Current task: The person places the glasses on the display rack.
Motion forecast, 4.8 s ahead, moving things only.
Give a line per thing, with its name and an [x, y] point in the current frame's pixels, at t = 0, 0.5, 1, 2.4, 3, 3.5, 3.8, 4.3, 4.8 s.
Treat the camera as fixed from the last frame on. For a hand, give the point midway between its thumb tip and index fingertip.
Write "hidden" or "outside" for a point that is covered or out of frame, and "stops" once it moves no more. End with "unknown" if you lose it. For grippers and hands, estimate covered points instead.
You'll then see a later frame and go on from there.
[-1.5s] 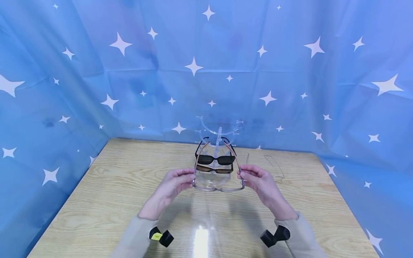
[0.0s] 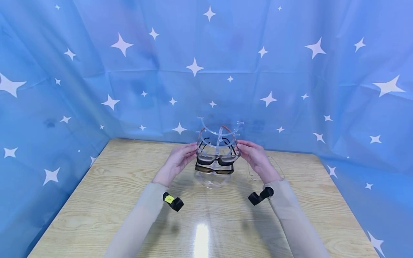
left hand: [202, 146] [202, 141] [202, 142] [202, 152] [208, 163] [215, 170] [222, 174] [232, 180] [243, 183]
right hand: [242, 144] [241, 139] [242, 139] [247, 156] [249, 165] [252, 172] [255, 175] [265, 180] [274, 183]

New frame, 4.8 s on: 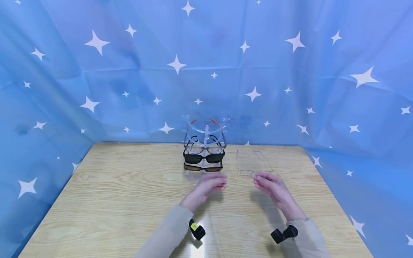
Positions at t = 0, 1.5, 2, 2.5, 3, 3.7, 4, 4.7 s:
thin wire-framed glasses: [255, 171] [255, 171] [255, 172] [256, 173] [258, 174] [260, 176] [262, 178] [265, 177]
left hand: [231, 179] [244, 172] [246, 173] [246, 174] [247, 173] [249, 174] [249, 174] [251, 171]
right hand: [261, 177] [281, 170] [277, 170] [279, 173] [280, 174] [285, 178] [287, 178] [293, 177]

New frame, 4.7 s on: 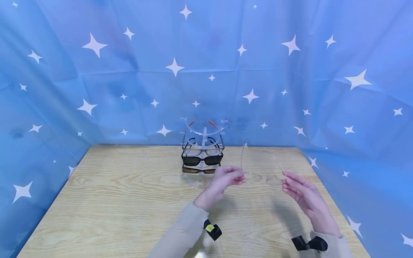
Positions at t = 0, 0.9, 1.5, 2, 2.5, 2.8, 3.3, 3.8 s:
thin wire-framed glasses: [264, 177] [260, 168] [242, 154] [222, 143] [208, 134] [206, 134] stops
left hand: [250, 173] [243, 163] [225, 150] [204, 141] [193, 135] stops
right hand: [291, 178] [289, 167] [272, 150] [250, 137] [235, 130] [231, 129] [231, 131] [230, 133]

